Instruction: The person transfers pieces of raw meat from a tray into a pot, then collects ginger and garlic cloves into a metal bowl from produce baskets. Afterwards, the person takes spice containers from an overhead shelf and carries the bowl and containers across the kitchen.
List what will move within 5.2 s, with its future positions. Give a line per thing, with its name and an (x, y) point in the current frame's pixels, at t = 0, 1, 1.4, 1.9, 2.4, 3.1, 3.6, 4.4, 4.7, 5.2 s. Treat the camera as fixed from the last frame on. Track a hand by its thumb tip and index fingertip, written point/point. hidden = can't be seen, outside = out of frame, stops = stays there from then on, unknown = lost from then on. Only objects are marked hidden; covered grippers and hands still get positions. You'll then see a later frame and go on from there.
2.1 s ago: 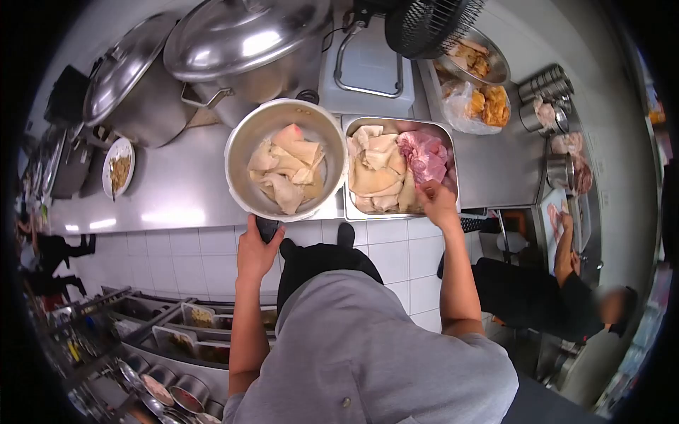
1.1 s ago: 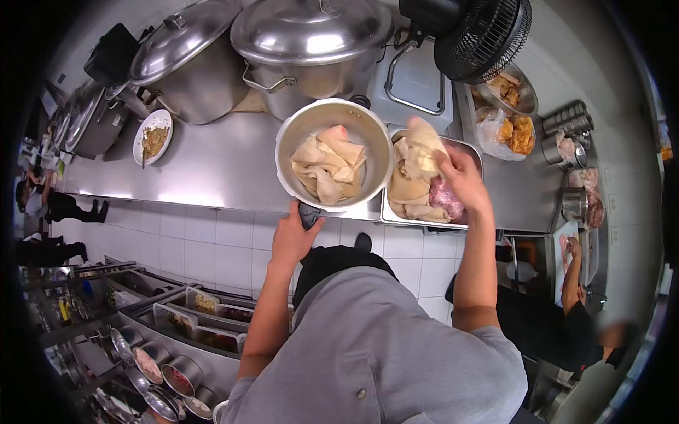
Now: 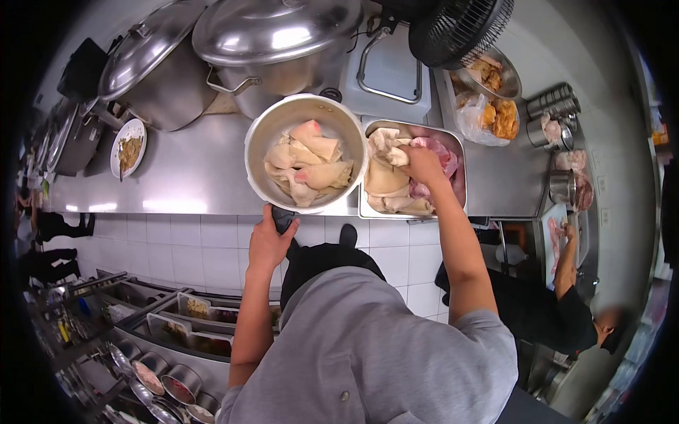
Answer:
small pale pork skin piece: (397, 155) (321, 140) (321, 140) hidden hidden hidden hidden hidden hidden hidden
small folded pork skin piece: (383, 139) (385, 147) (408, 131) (327, 149) (327, 149) hidden hidden hidden hidden hidden
pinkish pork skin piece: hidden hidden hidden (401, 147) (380, 149) (330, 130) (305, 160) stops
large yellowish pork skin sheet: (386, 180) (386, 180) (386, 180) (386, 180) (386, 180) (386, 180) (379, 175) (428, 123) (356, 107) (332, 146)
right hand: (403, 169)/(400, 149) (378, 158)/(391, 150) (410, 136)/(418, 132) (399, 152)/(406, 138) (379, 158)/(377, 155) (369, 156)/(374, 129) (386, 188)/(392, 166) (437, 132)/(439, 127) (380, 113)/(382, 108) (385, 179)/(395, 167)

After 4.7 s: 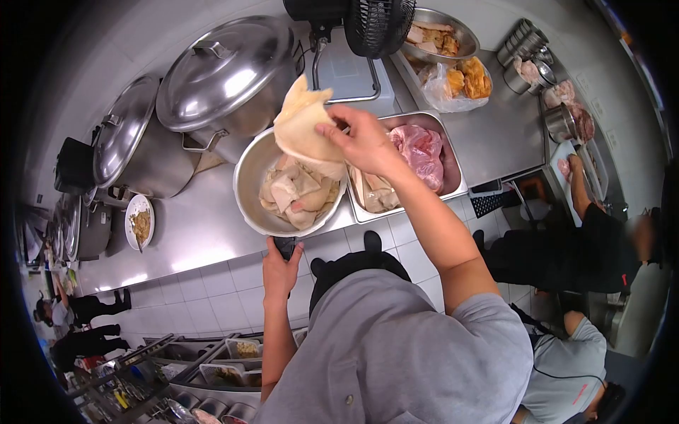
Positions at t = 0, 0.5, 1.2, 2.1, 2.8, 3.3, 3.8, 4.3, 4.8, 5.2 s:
metal pot with black handle: (290, 182) (291, 181) (291, 180) (291, 180) (279, 182) (301, 177) hidden hidden hidden (312, 190)
large yellowish pork skin sheet: (307, 127) (312, 166) (312, 166) (312, 166) (312, 166) (312, 166) hidden hidden hidden hidden
long pale pork skin sheet: hidden (376, 152) (373, 160) (379, 127) (340, 159) (340, 159) hidden hidden hidden hidden
left hand: (301, 245)/(277, 239) (302, 246)/(279, 242) (301, 246)/(277, 239) (300, 244)/(277, 241) (305, 245)/(280, 239) (337, 216)/(313, 225) (454, 276)/(457, 252) (455, 270)/(449, 264) (490, 286)/(483, 285) (531, 278)/(528, 278)
right hand: (324, 125)/(327, 119) (373, 179)/(379, 165) (372, 160)/(378, 139) (396, 124)/(398, 113) (350, 151)/(348, 139) (436, 183)/(432, 177) (494, 262)/(494, 256) (544, 337)/(545, 334) (554, 344)/(554, 343) (601, 305)/(600, 303)

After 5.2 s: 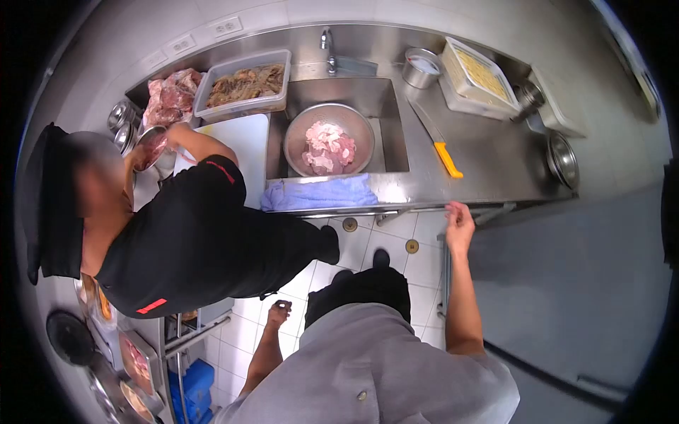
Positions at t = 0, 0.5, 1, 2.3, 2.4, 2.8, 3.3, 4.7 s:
left hand: (290, 304)/(289, 305) (368, 337)/(367, 341) (402, 328)/(400, 332) (410, 333)/(410, 337) (407, 337)/(406, 341) (385, 357)/(387, 358) (340, 393)/(341, 393) outside
right hand: (454, 207)/(451, 203) (337, 72)/(338, 57) (325, 115)/(322, 116) (331, 68)/(326, 61) (339, 84)/(336, 76) (380, 138)/(380, 135) (389, 288)/(394, 285) (138, 365)/(134, 368)

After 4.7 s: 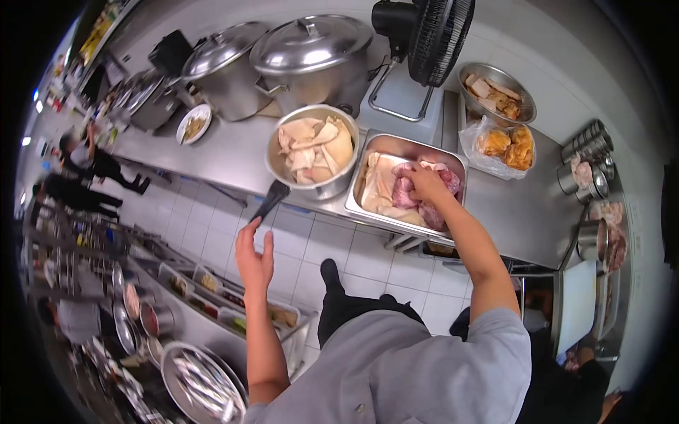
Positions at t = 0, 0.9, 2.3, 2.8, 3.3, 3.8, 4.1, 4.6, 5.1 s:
pink raw meat chunk: (407, 189) (300, 153) (322, 170) stops
large pink raw meat slab: (437, 210) (437, 210) (440, 161) (307, 145) (305, 156) stops
dark red meat chunk with fat: (446, 178) (446, 178) (446, 178) (446, 178) (432, 186) (422, 190) (425, 190) (426, 163) (320, 144)
left hand: (269, 234)/(258, 220) (291, 204)/(282, 184) stops
right hand: (415, 193)/(402, 177) (305, 158)/(309, 140) (430, 161)/(443, 138) (300, 157)/(302, 130) (430, 180)/(446, 161) (419, 198)/(428, 174) (425, 193)/(435, 175) (427, 167)/(436, 147) (326, 138)/(325, 120)

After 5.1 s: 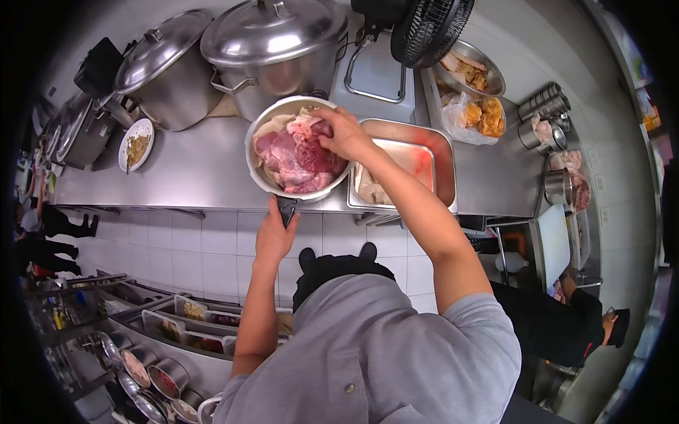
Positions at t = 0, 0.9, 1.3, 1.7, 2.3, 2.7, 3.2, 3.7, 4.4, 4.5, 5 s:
metal pot with black handle: (299, 148) (302, 148) (302, 148) (302, 148) (302, 148) (300, 149) (303, 148) (289, 161) (514, 207) (515, 195) (523, 187)
rolled pale pork skin sheet: (373, 191) (377, 186) (407, 164) (357, 110) (283, 159) stops
narrow pork skin strip: (362, 154) (362, 154) (364, 152) (365, 151) (368, 148) (366, 152) (341, 107) (445, 152) (537, 211) stops
left hand: (296, 216)/(275, 198) (299, 213)/(279, 198) (296, 214)/(277, 199) (295, 215)/(276, 202) (296, 215)/(277, 201) (298, 217)/(275, 202) (301, 219)/(294, 215) (288, 246)/(283, 229) (494, 291)/(486, 284) (502, 273)/(496, 253) (527, 211)/(521, 201)
right hand: (322, 137)/(318, 116) (393, 192)/(386, 179) (416, 171)/(413, 157) (374, 125)/(373, 106) (368, 144)/(374, 141) (368, 150)/(373, 149) (343, 115)/(355, 111) (331, 171)/(345, 163) (535, 228)/(532, 225) (547, 225)/(543, 222) (547, 210)/(548, 216)

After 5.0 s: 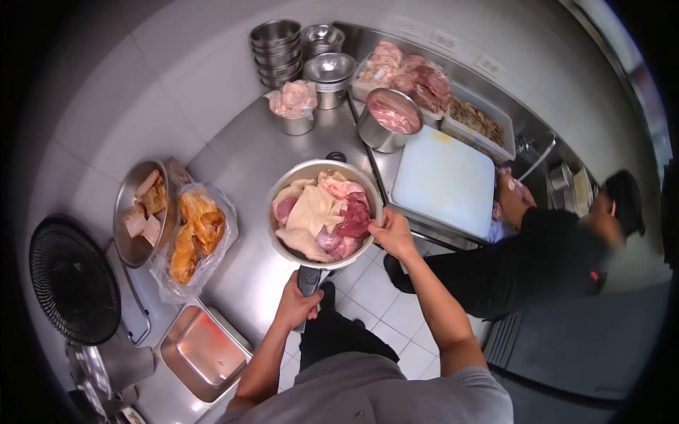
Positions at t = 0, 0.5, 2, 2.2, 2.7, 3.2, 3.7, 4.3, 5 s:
metal pot with black handle: (324, 213) (340, 171) (338, 171) (338, 171) (338, 171) (338, 171) hidden hidden hidden
left hand: (321, 293)/(311, 276) (343, 248)/(312, 230) (363, 386)/(352, 385) (397, 401)/(390, 393) outside outside outside outside outside
right hand: (370, 223)/(379, 229) (391, 172)/(398, 166) (475, 359)/(475, 358) (456, 347)/(459, 344) (350, 359)/(352, 354) outside outside outside outside

